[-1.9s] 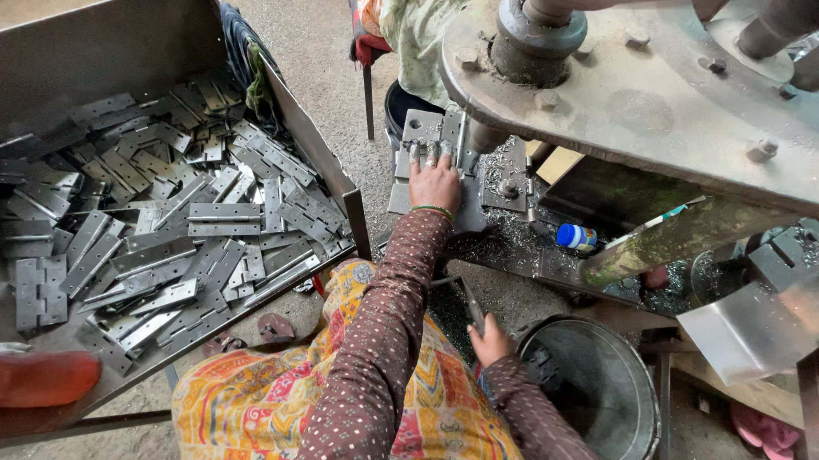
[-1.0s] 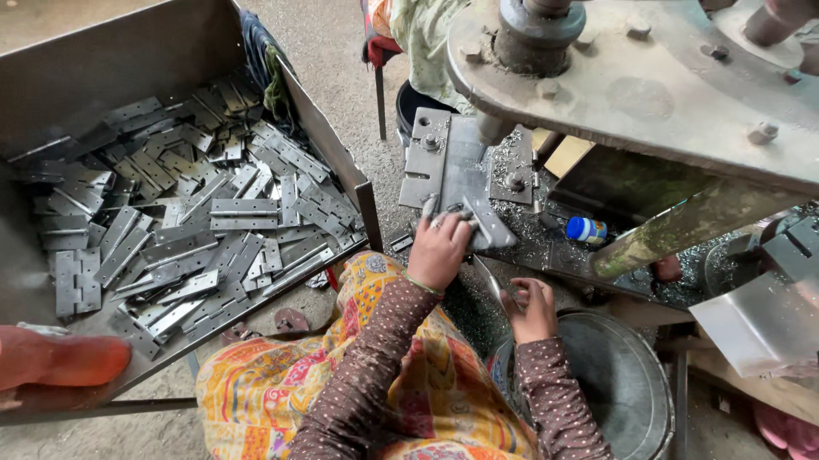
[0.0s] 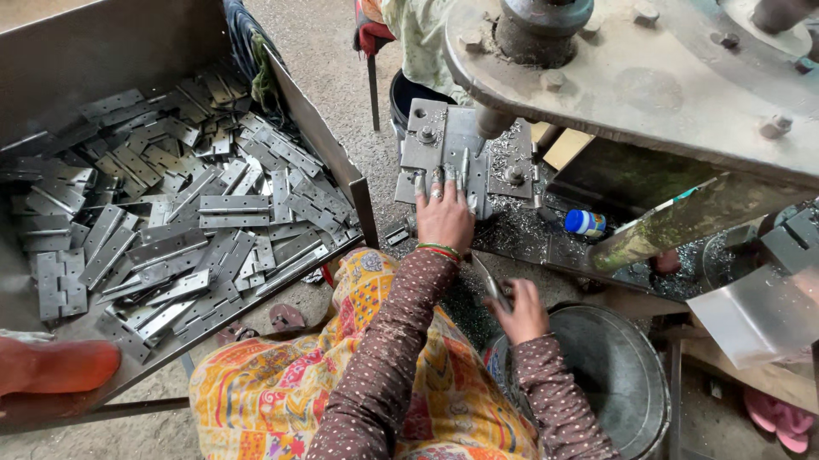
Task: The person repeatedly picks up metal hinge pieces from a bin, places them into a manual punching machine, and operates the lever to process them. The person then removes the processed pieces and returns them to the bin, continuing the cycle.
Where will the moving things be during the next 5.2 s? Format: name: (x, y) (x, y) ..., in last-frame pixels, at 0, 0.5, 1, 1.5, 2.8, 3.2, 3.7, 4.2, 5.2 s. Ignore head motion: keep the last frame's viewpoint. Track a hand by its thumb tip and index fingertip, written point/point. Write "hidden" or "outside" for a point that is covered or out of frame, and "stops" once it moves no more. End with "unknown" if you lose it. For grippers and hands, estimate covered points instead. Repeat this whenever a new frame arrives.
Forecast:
metal machine lever handle: (490, 281) (490, 288) (477, 297) (476, 299) (471, 300) (492, 279) (498, 247) (505, 233) (511, 239)
steel hinge: (463, 179) (465, 181) (463, 176) (459, 159) (459, 131) (458, 115) stops
left hand: (463, 205)/(454, 187) (458, 205)/(453, 193) (461, 213)/(453, 201) (455, 192)/(450, 179) (454, 168)/(450, 161) (425, 226)/(429, 203) (248, 269)/(231, 259) (275, 255)/(272, 244) (264, 277)/(252, 268)
right hand: (491, 300)/(508, 285) (483, 311)/(503, 301) (473, 312)/(488, 304) (473, 312)/(488, 308) (470, 316)/(488, 304) (482, 308)/(502, 303) (498, 276)/(521, 258) (495, 255)/(513, 241) (516, 268)/(536, 252)

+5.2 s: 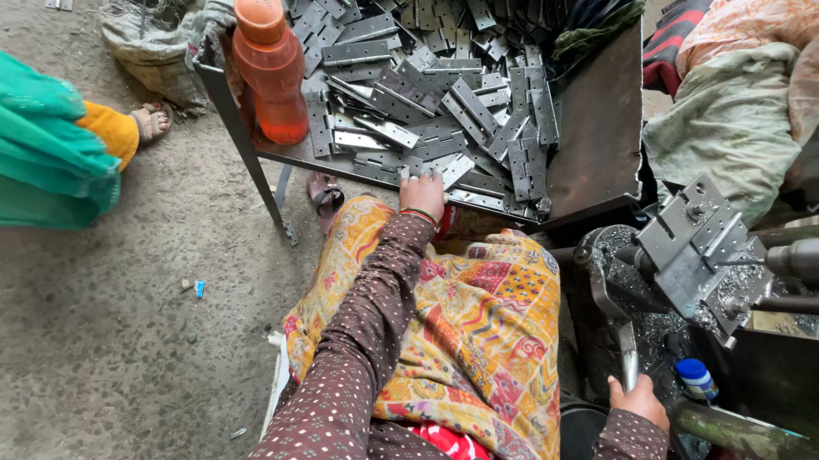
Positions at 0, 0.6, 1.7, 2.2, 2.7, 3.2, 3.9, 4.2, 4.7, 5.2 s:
metal machine lever handle: (628, 355) (620, 357) (616, 359) (616, 358) (612, 357) (606, 357) (602, 361) (595, 363) (591, 368) (545, 354)
steel hinge: (444, 171) (448, 170) (454, 194) (456, 182) (462, 196) (475, 197) (548, 245) (643, 298) (688, 291) (686, 280)
left hand: (438, 194)/(435, 178) (448, 192)/(429, 169) (433, 204)/(423, 193) (433, 186)/(425, 189) (445, 205)/(433, 203) (452, 210)/(444, 210) (513, 247)/(513, 253) (616, 295)/(612, 300) (655, 313)/(666, 297) (652, 303)/(656, 288)
right hand: (611, 379)/(638, 384) (605, 380)/(627, 387) (600, 379)/(622, 388) (599, 382)/(621, 388) (596, 380)/(618, 389) (592, 379)/(613, 390) (582, 380)/(604, 391) (577, 382)/(599, 393) (570, 380)/(592, 395) (534, 369)/(543, 376)

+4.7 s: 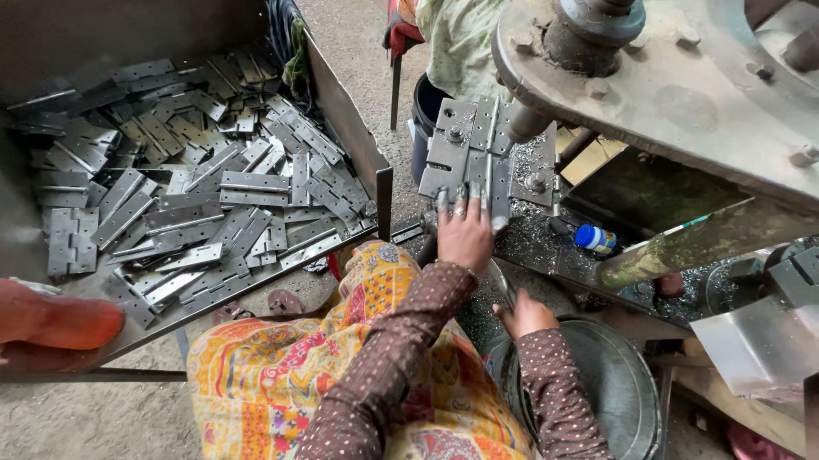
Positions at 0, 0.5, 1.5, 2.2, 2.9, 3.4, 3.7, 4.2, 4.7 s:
metal machine lever handle: (503, 284) (479, 295) (500, 277) (494, 293) (507, 283) (504, 281) (501, 285) (492, 297) (484, 296)
steel hinge: (486, 183) (482, 174) (492, 139) (494, 127) (501, 218) (467, 177) (485, 188) (491, 176) (487, 176)
left hand: (479, 219)/(479, 200) (475, 212)/(471, 197) (485, 180)/(480, 172) (480, 160)/(479, 155) (495, 244)/(498, 224) (501, 194)/(499, 181) (490, 217)/(472, 191) (481, 206)/(476, 196) (482, 203)/(478, 191)
right hand: (494, 308)/(521, 303) (478, 315)/(492, 313) (497, 305)/(518, 304) (489, 311)/(503, 312) (499, 304)/(521, 304) (498, 303)/(519, 306) (495, 304)/(520, 306) (486, 315)/(499, 315) (483, 314)/(497, 312)

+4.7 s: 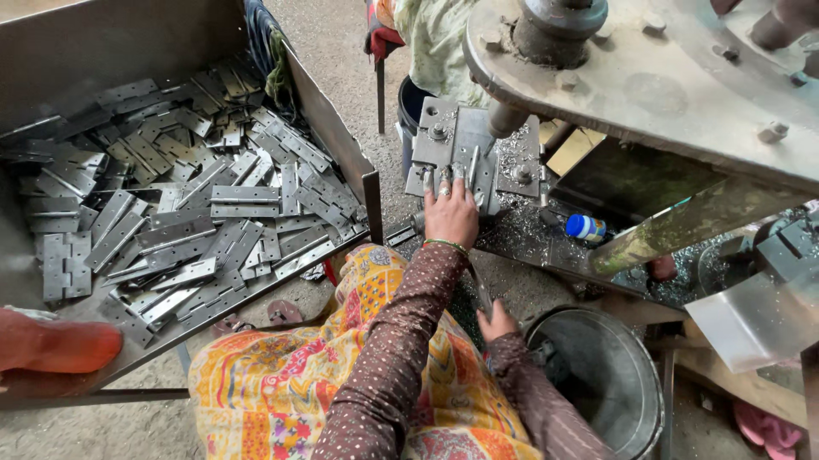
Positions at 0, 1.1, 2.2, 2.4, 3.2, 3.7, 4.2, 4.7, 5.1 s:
metal machine lever handle: (480, 291) (490, 280) (488, 279) (505, 270) (505, 266) (497, 279) (494, 281) (488, 288) (493, 281)
steel hinge: (472, 172) (475, 139) (476, 121) stops
steel hinge: (244, 203) (244, 203) (244, 203) (244, 203) (252, 187) (318, 180) (473, 191) (478, 171) (474, 173)
left hand: (468, 200)/(464, 187) (470, 178)/(467, 173) (425, 214)/(427, 188) (306, 207)/(297, 190) (246, 199)/(254, 175) (337, 213)/(311, 163) (488, 226)/(465, 205) (472, 201)/(465, 193) (470, 208)/(465, 196)
right hand: (480, 309)/(494, 307) (489, 307)/(506, 309) (479, 305)/(492, 300) (499, 299)/(515, 302) (496, 289)/(509, 294) (491, 297)/(512, 297) (487, 303)/(507, 303) (483, 307)/(495, 308) (488, 305)/(505, 305)

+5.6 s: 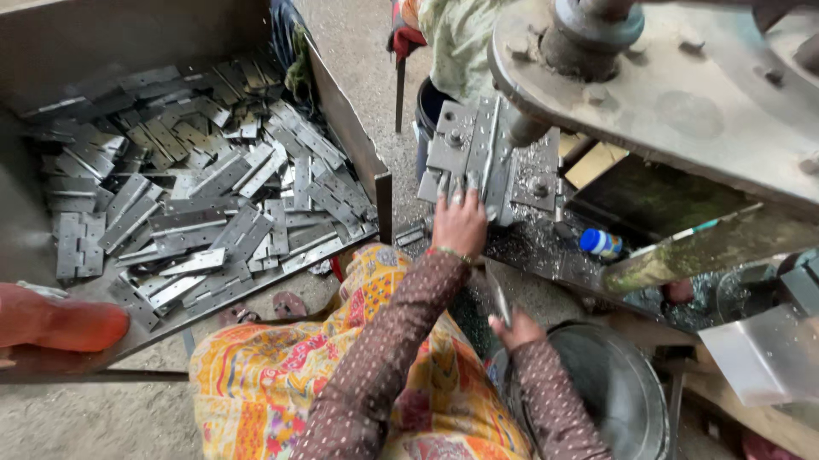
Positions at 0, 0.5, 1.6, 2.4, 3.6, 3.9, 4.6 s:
steel hinge: (486, 166) (481, 161) (494, 123) (494, 219) (488, 168) (487, 161) (484, 161)
left hand: (474, 210)/(473, 198) (473, 204)/(470, 195) (479, 168)/(480, 166) (503, 229)/(502, 223) (481, 202)/(477, 186) (476, 198)/(474, 185) (472, 200)/(472, 189)
right hand: (491, 314)/(512, 309) (480, 315)/(496, 313) (480, 311)/(494, 310) (495, 309)/(514, 310) (478, 314)/(495, 309) (489, 318)/(505, 318) (488, 316)/(504, 317)

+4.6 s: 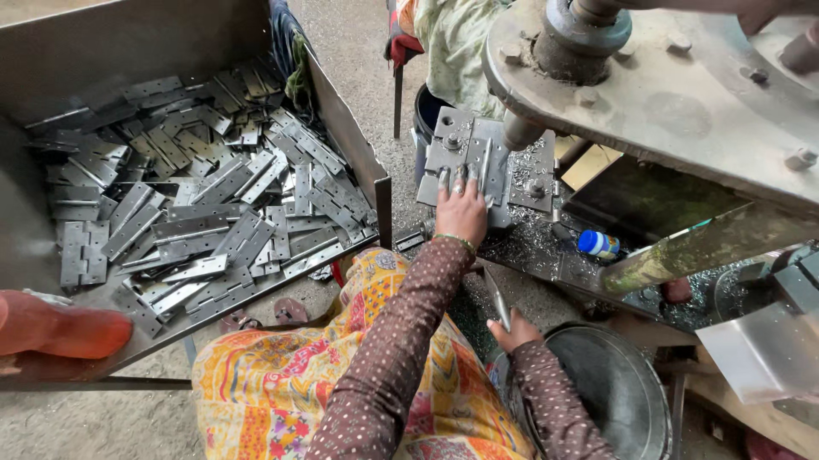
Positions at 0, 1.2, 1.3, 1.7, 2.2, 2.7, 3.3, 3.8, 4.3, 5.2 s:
metal machine lever handle: (496, 299) (501, 289) (509, 285) (518, 268) (520, 263) (513, 269) (513, 269) (516, 276) stops
steel hinge: (485, 166) (504, 124) stops
steel hinge: (221, 296) (221, 296) (221, 296) (221, 296) (221, 296) (221, 296) (215, 276) (222, 250) (366, 151) (380, 165)
left hand: (474, 203)/(474, 193) (466, 209)/(467, 184) (395, 224)/(395, 196) (272, 212)/(244, 196) (270, 202)/(265, 200) (238, 213)/(221, 199) (243, 277)/(243, 270) (235, 253)/(228, 246) (327, 164)/(319, 151) (353, 191)/(345, 182)
right hand: (489, 319)/(504, 321) (487, 308)/(502, 303) (496, 306)/(519, 311) (510, 294)/(529, 298) (515, 289)/(529, 295) (504, 291)/(520, 298) (506, 291)/(525, 300) (508, 298)/(530, 297) stops

